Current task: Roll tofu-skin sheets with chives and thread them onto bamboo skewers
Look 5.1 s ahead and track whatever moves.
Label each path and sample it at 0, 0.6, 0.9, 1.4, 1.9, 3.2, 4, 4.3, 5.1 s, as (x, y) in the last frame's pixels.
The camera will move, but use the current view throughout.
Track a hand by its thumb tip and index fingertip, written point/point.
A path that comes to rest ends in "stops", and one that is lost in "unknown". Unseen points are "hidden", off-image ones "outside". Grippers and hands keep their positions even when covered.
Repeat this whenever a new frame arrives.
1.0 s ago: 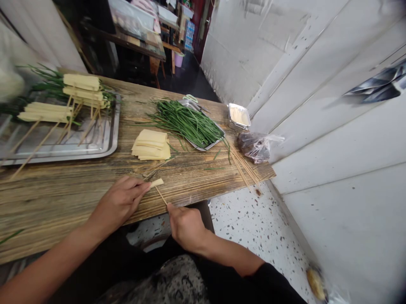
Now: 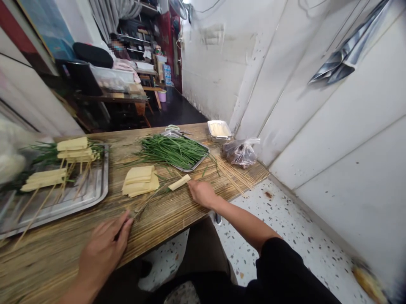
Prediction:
bamboo skewer: (172, 205) (198, 193) stops
tofu-skin roll with chives: (180, 182) (175, 180) (173, 181) stops
tofu-skin sheet: hidden hidden (136, 173) (139, 162) (142, 215) (136, 224) stops
small bunch of chives: hidden hidden hidden hidden hidden (178, 148) (168, 156) (163, 171) (149, 188)
left hand: (131, 223)/(133, 210) (134, 224)/(140, 214) (134, 223)/(141, 213) (128, 222)/(132, 207) (139, 233)/(148, 225) (139, 231)/(144, 225) (135, 191)/(145, 176) (156, 178)/(164, 171) (149, 186)/(143, 195)
right hand: (191, 188)/(190, 188) (182, 170)/(184, 172) (145, 176)/(147, 176) (147, 160)/(145, 164) (176, 180)/(176, 182) (185, 154)/(185, 151) (190, 148)/(192, 152) (169, 169)/(173, 175) (153, 186)/(157, 190)

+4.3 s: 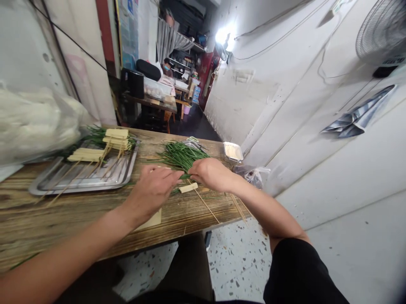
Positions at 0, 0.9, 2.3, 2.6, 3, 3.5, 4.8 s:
small bunch of chives: (185, 176) (167, 187) (154, 197) (149, 210) (145, 206) (143, 199) (150, 211)
left hand: (180, 180)/(184, 176) (168, 185)/(159, 192) (156, 196)/(148, 208) (154, 212)/(143, 221) (143, 209)/(139, 217) (139, 194)/(139, 204) (153, 209)/(151, 216)
right hand: (191, 175)/(192, 181) (170, 187)/(172, 191) (152, 200)/(148, 189) (154, 211)/(154, 212) (153, 207)/(156, 212) (148, 205)/(146, 210) (150, 215)/(148, 214)

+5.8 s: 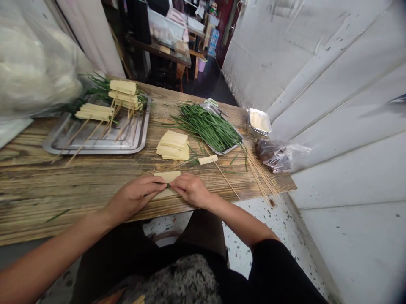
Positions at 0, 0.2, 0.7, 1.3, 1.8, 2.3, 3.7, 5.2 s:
left hand: (163, 191)/(166, 191) (158, 193)/(167, 193) (159, 197)/(169, 191) (159, 195)/(167, 192) (159, 193)/(169, 188) (160, 189)/(162, 190) (152, 197)/(164, 193) (158, 199)/(165, 193)
right hand: (169, 187)/(168, 189) (171, 189)/(168, 190) (171, 195)/(172, 192) (170, 193)/(173, 193) (170, 187)/(174, 192) (171, 187)/(170, 191) (168, 196)/(169, 195) (161, 195)/(168, 197)

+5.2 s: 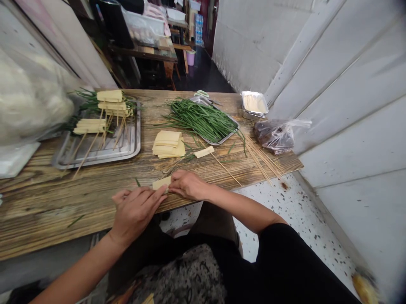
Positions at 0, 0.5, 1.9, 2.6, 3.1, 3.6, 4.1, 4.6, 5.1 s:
left hand: (161, 196)/(167, 189) (159, 196)/(167, 190) (163, 196)/(169, 192) (162, 188)/(167, 192) (165, 191)/(167, 188) (164, 188)/(166, 191) (164, 185)/(167, 191) (161, 195)/(168, 189) (161, 189)/(168, 189)
right hand: (165, 192)/(172, 193) (164, 192)/(170, 193) (167, 191)/(173, 191) (167, 190)/(171, 187) (167, 190)/(173, 189) (165, 188)/(174, 188) (164, 187)/(171, 188) (165, 186)/(168, 188) (165, 187)/(169, 185)

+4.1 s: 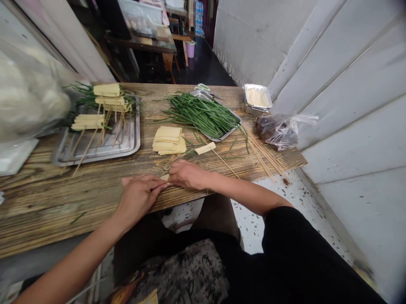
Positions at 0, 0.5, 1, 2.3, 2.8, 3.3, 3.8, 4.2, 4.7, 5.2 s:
bamboo skewer: (226, 165) (226, 165) (226, 165) (226, 165) (226, 165) (226, 165) (226, 165) (224, 157) (228, 162) (188, 196)
tofu-skin roll with chives: (206, 148) (206, 148) (206, 148) (206, 148) (206, 148) (206, 148) (206, 148) (205, 148) (216, 142) (172, 193)
tofu-skin sheet: (164, 178) (163, 179) (165, 177) (166, 177) (166, 176) (165, 173) (169, 171) stops
left hand: (166, 182)/(168, 188) (162, 192)/(169, 186) (163, 187)/(169, 186) (161, 186)/(168, 179) (162, 181)/(168, 181) (161, 181)/(167, 176) (160, 177)/(167, 174) (160, 178)/(169, 173) (161, 174)/(170, 170) (165, 172)/(172, 171)
right hand: (166, 184)/(173, 185) (166, 183)/(169, 185) (167, 184)/(171, 182) (170, 183)/(169, 180) (168, 180)/(167, 177) (166, 177)/(170, 178) (192, 158)/(189, 154) (226, 158)/(225, 163) (232, 171)/(227, 172) (200, 209)/(197, 212)

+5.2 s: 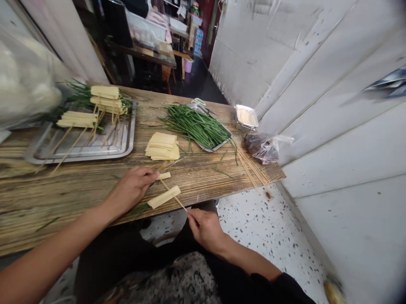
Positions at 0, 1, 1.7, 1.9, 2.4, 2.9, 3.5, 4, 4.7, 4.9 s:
bamboo skewer: (180, 202) (180, 203) (180, 204) (180, 203) (179, 204) (179, 203) (177, 201) (174, 196) (168, 191) (168, 189)
tofu-skin roll with chives: (164, 198) (165, 197) (165, 198) (165, 199) (164, 198) (163, 198) (162, 194) (159, 190) (160, 182) (163, 182)
right hand: (188, 217)/(184, 221) (189, 220)/(184, 227) (189, 221)/(183, 227) (190, 222)/(184, 228) (189, 220)/(184, 228) (188, 219)/(184, 226) (191, 219)/(188, 226) (186, 217)/(183, 220) (173, 209)/(174, 209) (174, 206)/(174, 204)

